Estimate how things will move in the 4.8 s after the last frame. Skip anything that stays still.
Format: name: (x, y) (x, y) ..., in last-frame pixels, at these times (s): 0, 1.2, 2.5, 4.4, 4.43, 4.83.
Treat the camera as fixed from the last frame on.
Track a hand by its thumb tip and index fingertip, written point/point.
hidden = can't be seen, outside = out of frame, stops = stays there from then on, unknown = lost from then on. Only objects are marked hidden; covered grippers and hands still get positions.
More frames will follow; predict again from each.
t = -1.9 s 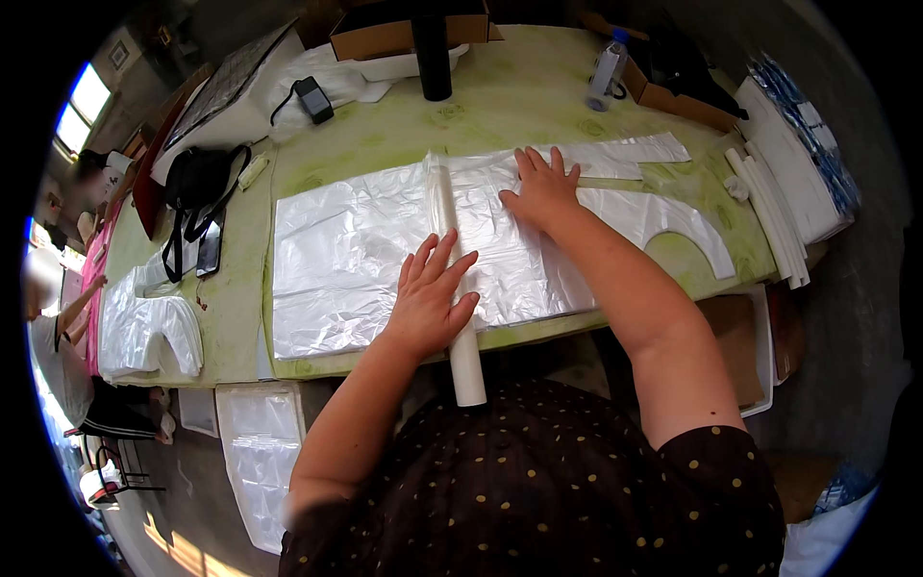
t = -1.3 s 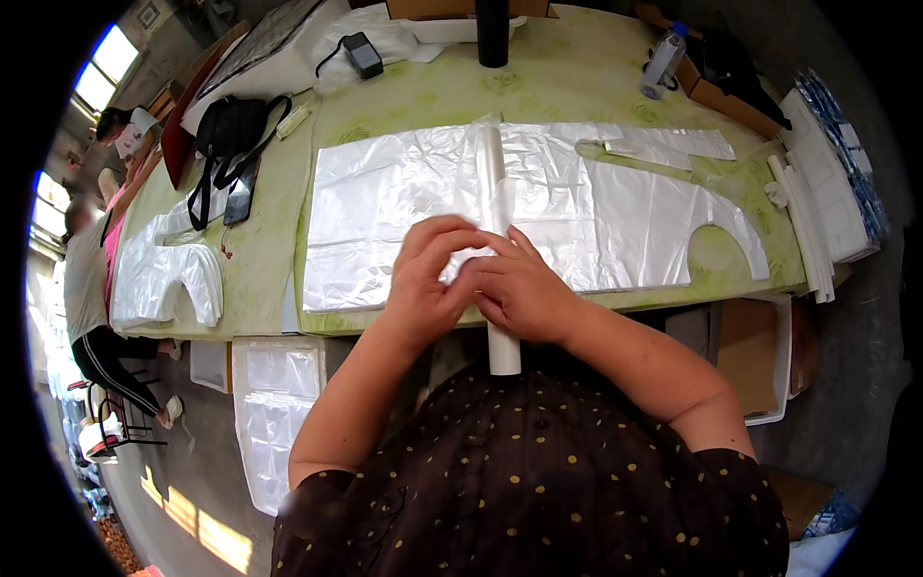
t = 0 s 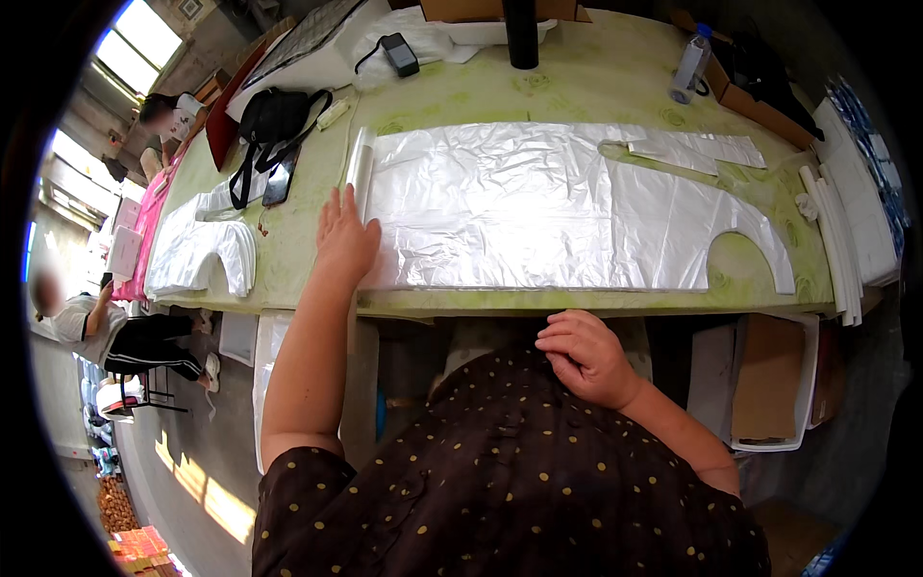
white rolling tube: (350, 245) (574, 273) (669, 402) (662, 187) stops
thin white plastic apron: (356, 209) (555, 239) (570, 253) (562, 285) (563, 286) (564, 233)
left hand: (381, 225)/(348, 189) (567, 260)/(572, 218) (522, 164)/(508, 149) (531, 311)/(565, 276) (534, 311)/(565, 273) (546, 276)/(532, 215)
right hand: (551, 356)/(543, 347) (605, 367)/(602, 309) (684, 495)/(684, 454) (589, 322)/(579, 283) (586, 318)/(578, 283) (585, 259)/(589, 246)

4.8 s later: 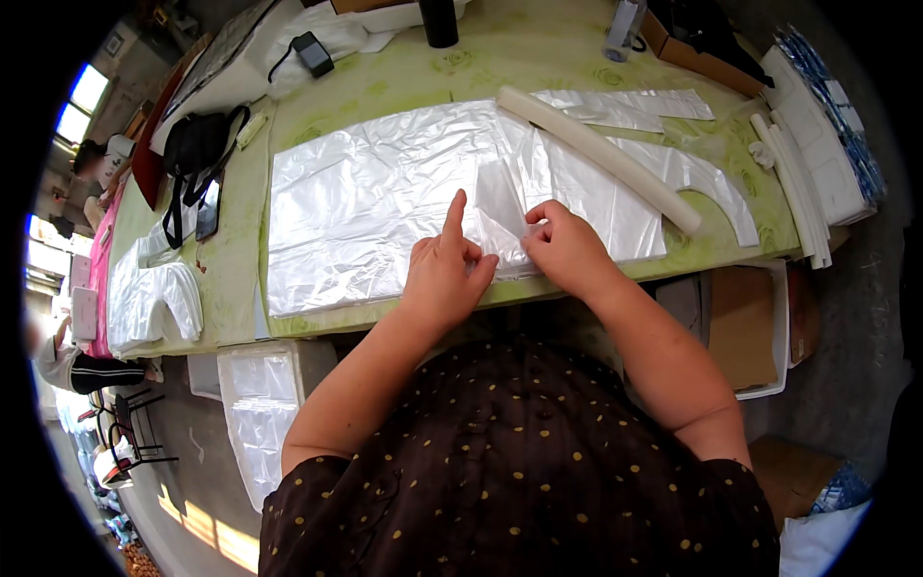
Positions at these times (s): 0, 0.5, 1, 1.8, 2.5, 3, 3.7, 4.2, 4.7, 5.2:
thin white plastic apron: (502, 216) (508, 218) (530, 254) (526, 226) (526, 231) (497, 323) (478, 340) (274, 377) (272, 384) hidden
left hand: (490, 265)/(465, 202) (515, 292)/(516, 223) (495, 274)/(509, 244) (497, 249)/(491, 244) (530, 267)/(536, 218) (496, 312)/(507, 304) (459, 340)/(462, 332) (268, 368)/(269, 361) (267, 373)/(261, 366) (330, 312)/(321, 292)
right hand: (529, 240)/(531, 224) (533, 263)/(537, 246) (559, 292)/(549, 263) (543, 250)/(556, 248) (548, 243)/(548, 203) (527, 318)/(518, 285) (499, 311)/(499, 300) (501, 322)/(498, 312) (622, 237)/(620, 223) (647, 245)/(656, 208)

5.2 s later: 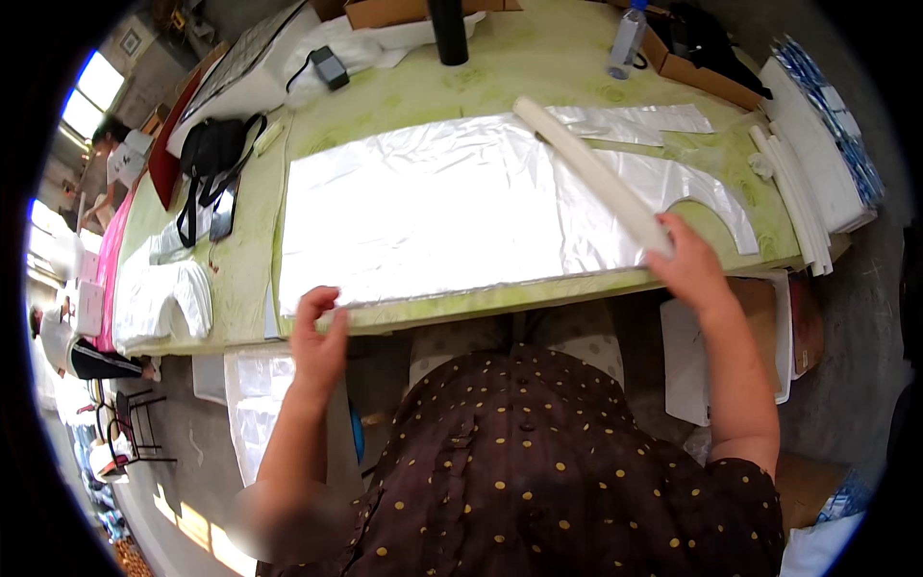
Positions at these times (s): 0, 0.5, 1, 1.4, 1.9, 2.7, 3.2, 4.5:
white rolling tube: (596, 175) (544, 229) (538, 239) (538, 239) (538, 239) (538, 239) (538, 239) (491, 244)
thin white plastic apron: (498, 205) (498, 205) (548, 202) (566, 206) (582, 209) (506, 208) (508, 209) (493, 210)
left hand: (341, 314)/(333, 294) (568, 279)/(578, 246) (617, 248)/(611, 233) (611, 220)/(602, 219) (656, 166)/(645, 164) (387, 191)/(386, 160) (499, 199)/(494, 192) (522, 231)/(514, 206)
right hand: (651, 255)/(659, 220) (568, 332)/(593, 281) (590, 315)/(591, 282) (646, 253)/(649, 228) (651, 211)/(646, 170) (679, 195)/(684, 177) (598, 286)/(594, 271) (548, 255)/(549, 226)

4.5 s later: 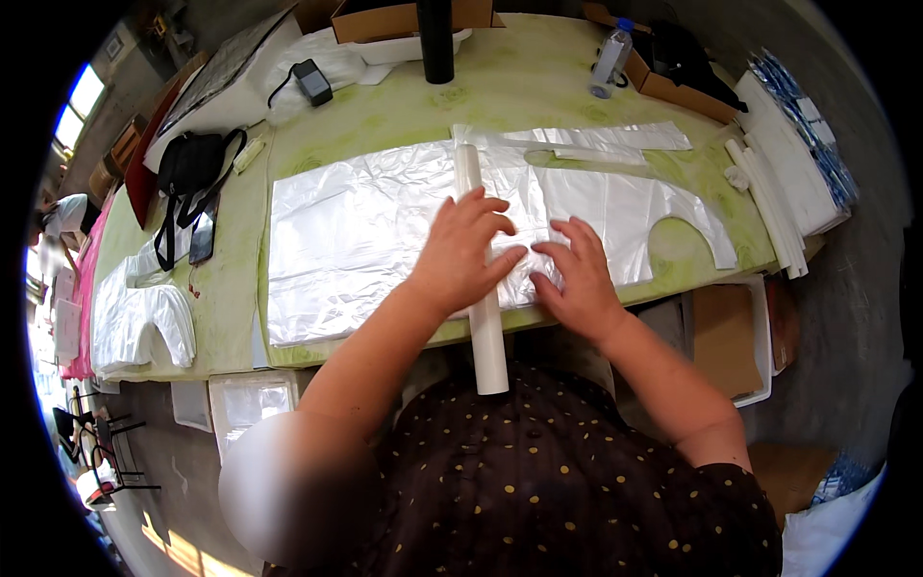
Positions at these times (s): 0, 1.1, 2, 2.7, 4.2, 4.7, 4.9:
white rolling tube: (480, 267) (457, 274) (467, 272) (464, 270) (347, 280) (281, 292) (268, 293)
thin white plastic apron: (476, 231) (457, 231) (462, 231) (448, 231) (345, 246) (280, 258) (271, 253)
left hand: (512, 254)/(503, 229) (470, 281)/(478, 234) (481, 280)/(489, 234) (478, 277)/(482, 231) (378, 289)/(368, 248) (309, 297)/(263, 263) (279, 295)/(248, 263)
right hand: (536, 276)/(538, 248) (579, 225)/(581, 186) (711, 171)/(733, 167) (460, 196)/(464, 141) (474, 383)/(469, 375) (486, 378)/(480, 372) (492, 376)/(485, 370)

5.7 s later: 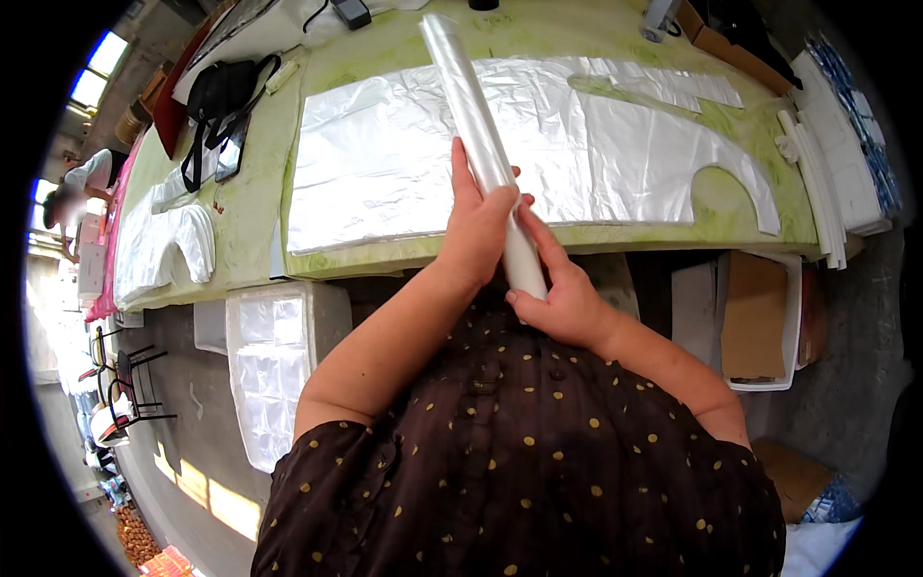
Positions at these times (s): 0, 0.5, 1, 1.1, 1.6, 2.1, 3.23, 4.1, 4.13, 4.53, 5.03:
white rolling tube: (487, 159) (536, 183) (554, 203) (556, 209) (629, 331) (609, 178) (597, 113) stops
thin white plastic apron: (475, 123) (518, 157) (533, 172) (535, 178) (507, 171) (514, 198) (505, 166) (507, 229) (507, 229) (508, 216) (492, 185)
left hand: (508, 189)/(460, 145) (456, 94)/(414, 69) (471, 97)/(472, 96) (467, 101)/(467, 101) (442, 93)/(435, 80) (505, 265)/(539, 214) (497, 213)/(468, 152) (475, 254)/(503, 221) (475, 251)/(503, 219) (476, 233)/(485, 213) (481, 213)/(447, 161)
right hand: (513, 299)/(525, 210) (587, 327)/(589, 245) (608, 333)/(608, 261) (612, 336)/(614, 263) (671, 422)/(668, 379) (682, 281)/(684, 237) (524, 183)/(529, 188) (554, 269)/(542, 232) (552, 265)/(537, 228) (530, 227)/(524, 210) (519, 199)/(529, 193)

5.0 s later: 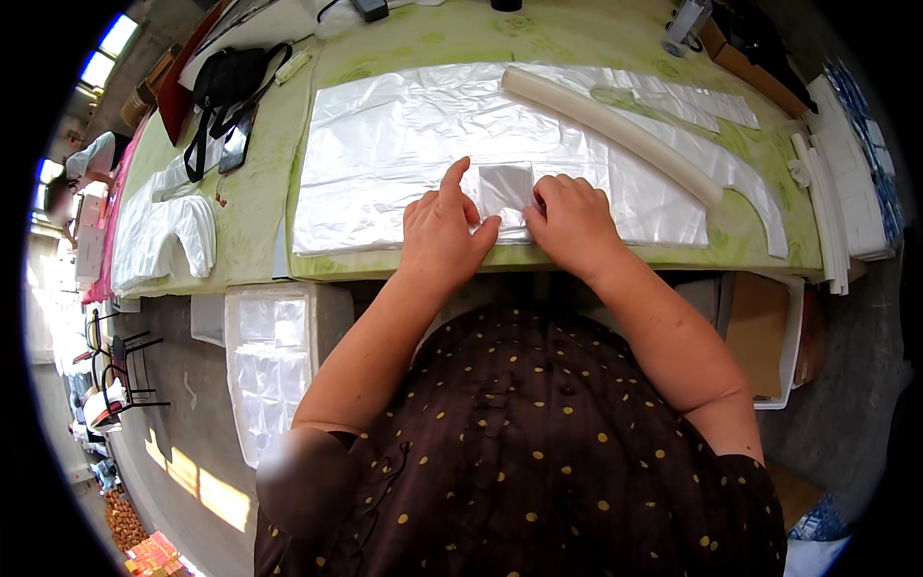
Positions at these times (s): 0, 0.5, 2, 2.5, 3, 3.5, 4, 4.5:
thin white plastic apron: (506, 195) (506, 203) (504, 274) (510, 284) (519, 268) (512, 288) (532, 300) (406, 288)
left hand: (493, 223)/(461, 167) (529, 238)/(513, 176) (505, 252)/(509, 231) (504, 260)/(520, 247) (490, 282)/(472, 244) (501, 282)/(474, 242) (517, 304)/(506, 293) (374, 294)/(373, 278)
right hand: (533, 210)/(542, 204) (528, 216)/(539, 204) (537, 305)/(550, 283) (544, 291)/(551, 293) (549, 280)/(555, 280) (535, 290)/(546, 252) (554, 274)/(560, 254) (565, 271)/(567, 252)

